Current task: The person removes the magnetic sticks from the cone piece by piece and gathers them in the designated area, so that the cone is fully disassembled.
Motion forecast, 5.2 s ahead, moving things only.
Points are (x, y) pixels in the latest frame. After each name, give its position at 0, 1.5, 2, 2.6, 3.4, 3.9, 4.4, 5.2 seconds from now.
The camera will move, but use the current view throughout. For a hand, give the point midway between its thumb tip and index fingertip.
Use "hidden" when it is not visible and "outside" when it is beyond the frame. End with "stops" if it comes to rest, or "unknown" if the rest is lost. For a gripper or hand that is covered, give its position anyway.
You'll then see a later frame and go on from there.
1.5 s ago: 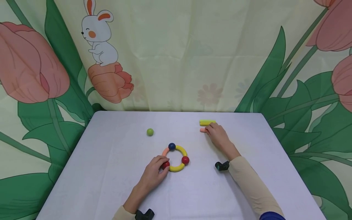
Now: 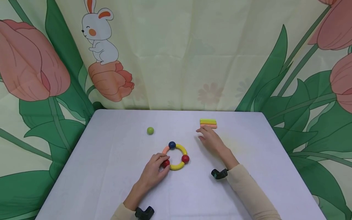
yellow curved magnetic stick: (182, 148) (182, 148) (182, 148) (183, 148) (185, 147) (188, 146) stops
blue magnetic ball: (172, 145) (172, 145) (172, 145) (172, 145) (175, 146) (178, 145) stops
red magnetic ball: (166, 163) hidden hidden hidden (160, 158) (164, 158) (165, 157) (163, 155)
yellow curved magnetic stick: (178, 167) (182, 164) (182, 164) (181, 166) (168, 165) (160, 164) (156, 163) (153, 158)
red magnetic ball: (185, 159) (185, 159) (185, 159) (185, 161) (176, 172) (168, 180) (154, 176) (148, 170)
left hand: (171, 163) (188, 160) (188, 160) (188, 162) (180, 173) (175, 180) (159, 175) (153, 169)
right hand: (199, 135) (184, 150) (183, 150) (184, 150) (188, 149) (190, 148) stops

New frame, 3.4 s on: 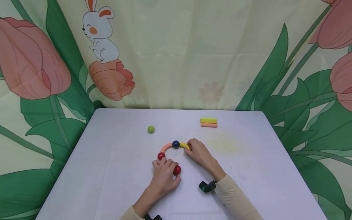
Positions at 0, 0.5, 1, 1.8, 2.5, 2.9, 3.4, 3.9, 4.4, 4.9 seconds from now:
yellow curved magnetic stick: (186, 146) (189, 145) (190, 144) (190, 144) (188, 144) (188, 144) (187, 144) (189, 144) (191, 146) (201, 138)
yellow curved magnetic stick: (170, 163) (161, 163) (157, 161) (154, 157) (152, 158) stops
red magnetic ball: (177, 170) (169, 178) (155, 174) (149, 168) stops
left hand: (181, 171) (175, 178) (160, 173) (154, 167) (174, 152) (180, 145) (183, 144) stops
right hand: (188, 148) (191, 147) (191, 145) (191, 144) (186, 143) (186, 144) (186, 144) (188, 144) (193, 146) (203, 140)

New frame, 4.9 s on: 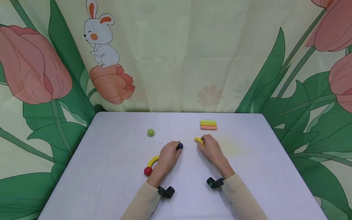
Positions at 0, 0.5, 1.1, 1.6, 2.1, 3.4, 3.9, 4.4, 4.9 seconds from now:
yellow curved magnetic stick: (200, 141) (211, 135) (218, 135) (218, 135) hidden (218, 136) stops
blue magnetic ball: (180, 146) (180, 146) (180, 146) (180, 147) (179, 147) (179, 146) (179, 146) (185, 141) (198, 127)
left hand: (183, 146) (183, 147) (183, 147) (182, 147) (177, 146) (170, 151) stops
right hand: (203, 142) (214, 137) (222, 136) (221, 134) (212, 134) (179, 147) (180, 146) (185, 142) (199, 127)

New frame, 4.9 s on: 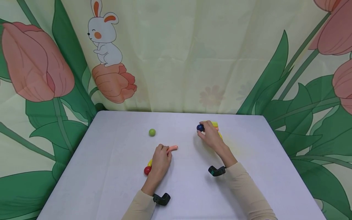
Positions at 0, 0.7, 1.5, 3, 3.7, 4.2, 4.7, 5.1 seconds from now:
blue magnetic ball: (200, 128) (219, 122) (223, 125) (224, 127) stops
left hand: (171, 151) (171, 151) (171, 150) (171, 150) (170, 150) (168, 150) (167, 158) (170, 157)
right hand: (201, 128) (220, 121) (225, 124) (226, 126) (227, 127) (227, 125) (215, 128) (199, 135)

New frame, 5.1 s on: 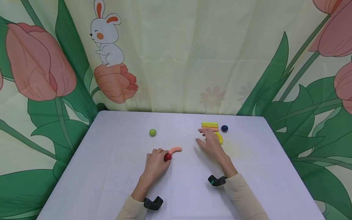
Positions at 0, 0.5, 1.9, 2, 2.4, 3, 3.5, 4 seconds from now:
pink curved magnetic stick: (175, 150) (180, 151) (185, 149) (186, 149) (194, 141) (204, 136) (210, 135) (213, 134)
right hand: (200, 136) (185, 148) (185, 151) (185, 150) (194, 142) (206, 137) (213, 137) (217, 137)

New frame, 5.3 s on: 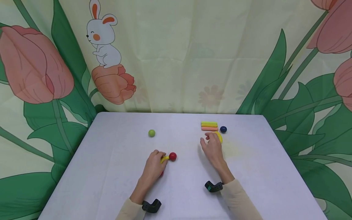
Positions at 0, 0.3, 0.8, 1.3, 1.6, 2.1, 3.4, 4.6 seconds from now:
red magnetic ball: (173, 156) (174, 155) (178, 153) (179, 153) (179, 153) (181, 150) (210, 137) (227, 135)
red magnetic ball: (162, 174) (163, 172) (167, 170) (167, 170) (168, 170) (168, 170) (166, 169) (164, 165)
right hand: (205, 137) (197, 141) (185, 151) (179, 154) (179, 154) (182, 152) (211, 137) (229, 135)

